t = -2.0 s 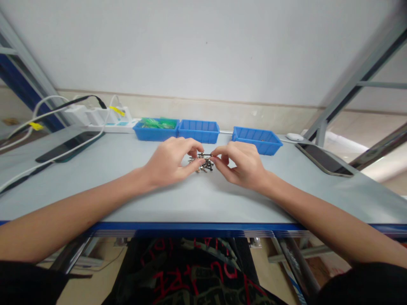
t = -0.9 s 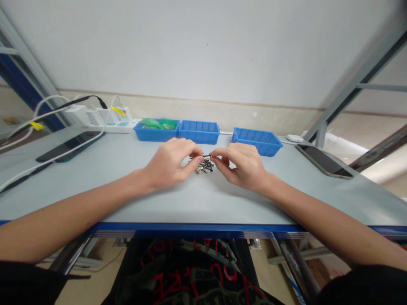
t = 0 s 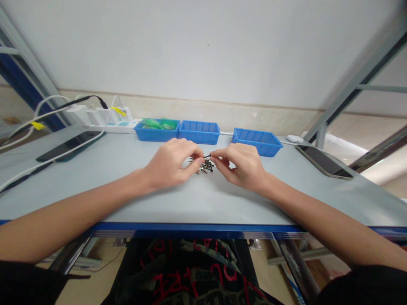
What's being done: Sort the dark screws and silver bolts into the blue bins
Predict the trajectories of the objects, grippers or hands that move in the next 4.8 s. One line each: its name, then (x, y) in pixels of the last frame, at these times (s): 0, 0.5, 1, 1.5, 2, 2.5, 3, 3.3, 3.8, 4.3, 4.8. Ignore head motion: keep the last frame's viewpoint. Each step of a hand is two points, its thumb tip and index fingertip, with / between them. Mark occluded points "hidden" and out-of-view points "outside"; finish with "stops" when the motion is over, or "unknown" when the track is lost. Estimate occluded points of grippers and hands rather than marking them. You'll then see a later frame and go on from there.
left hand: (202, 160)/(200, 161) (201, 158)/(200, 160) (202, 159)/(201, 159) (201, 157)/(200, 158) (202, 162)/(202, 157) (203, 159)/(202, 159) (202, 159)/(203, 161) (202, 159)/(202, 162) (203, 161)/(200, 160) (200, 160)/(200, 161) (202, 169)/(201, 166)

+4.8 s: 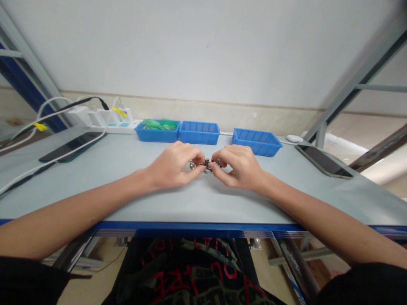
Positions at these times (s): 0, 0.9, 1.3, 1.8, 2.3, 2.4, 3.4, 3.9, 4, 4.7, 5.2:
dark screw: hidden hidden hidden (213, 150) (206, 157) (205, 158) (202, 161) stops
left hand: (202, 168)/(201, 166) (180, 125)/(186, 119) (172, 146)/(178, 140) (184, 155)/(195, 156) (196, 166)/(200, 160) (197, 166)/(198, 162) (195, 163)/(195, 162) stops
right hand: (211, 165)/(214, 165) (216, 157)/(215, 154) (214, 164)/(212, 163) (220, 150)/(218, 152) (214, 157)/(212, 158) (214, 158)/(211, 159) (214, 162)/(210, 163) (213, 162)/(210, 163) (213, 162)/(209, 162) (209, 168)/(208, 164) (209, 164)/(207, 162)

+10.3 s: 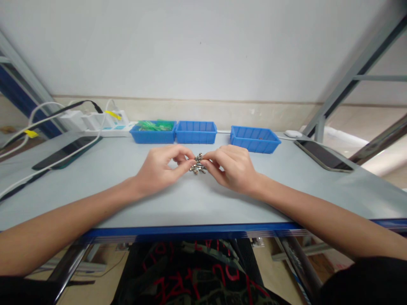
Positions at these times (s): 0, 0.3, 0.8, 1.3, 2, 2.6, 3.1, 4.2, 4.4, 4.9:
left hand: (193, 161)/(192, 160) (193, 161)/(192, 160) (193, 161)/(192, 160) (193, 160)/(192, 159) (191, 160)/(192, 160) (192, 161)/(192, 160) (191, 160)/(191, 160) (193, 163)/(193, 156) (193, 165)/(192, 163) (194, 172)/(193, 172)

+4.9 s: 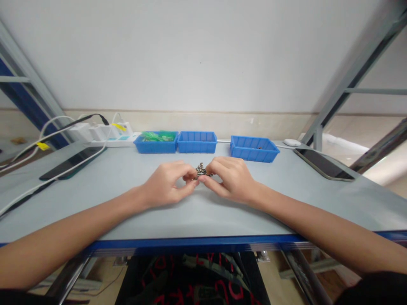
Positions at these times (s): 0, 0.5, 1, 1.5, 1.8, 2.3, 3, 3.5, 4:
dark screw: (197, 178) (198, 183) (189, 132) hidden hidden hidden hidden hidden hidden
left hand: (195, 182)/(195, 182) (197, 185)/(199, 187) (188, 139)/(186, 138) (171, 159)/(170, 165) (182, 173)/(188, 174) (181, 171)/(186, 173) (182, 171)/(186, 175) (183, 172)/(187, 177) (185, 173)/(190, 177)
right hand: (201, 178)/(208, 177) (198, 179)/(210, 184) (222, 146)/(222, 141) (214, 161)/(215, 157) (225, 166)/(222, 167) (231, 174)/(225, 173) (226, 170)/(224, 172) (224, 171)/(225, 170) (228, 176)/(220, 176)

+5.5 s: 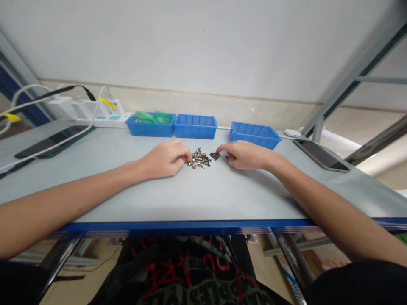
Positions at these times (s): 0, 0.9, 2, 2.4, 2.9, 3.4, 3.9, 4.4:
dark screw: (222, 154) (230, 151) (200, 160) (197, 162) (199, 161) stops
left hand: (182, 157)/(187, 163) (179, 158)/(191, 156) (193, 166)/(202, 159) (196, 165)/(193, 167) (196, 165)/(194, 166) (195, 165)/(197, 163) stops
right hand: (233, 158)/(216, 155) (236, 153)/(221, 146) (212, 164)/(201, 168) (207, 166)/(193, 164) (209, 162)/(205, 162) stops

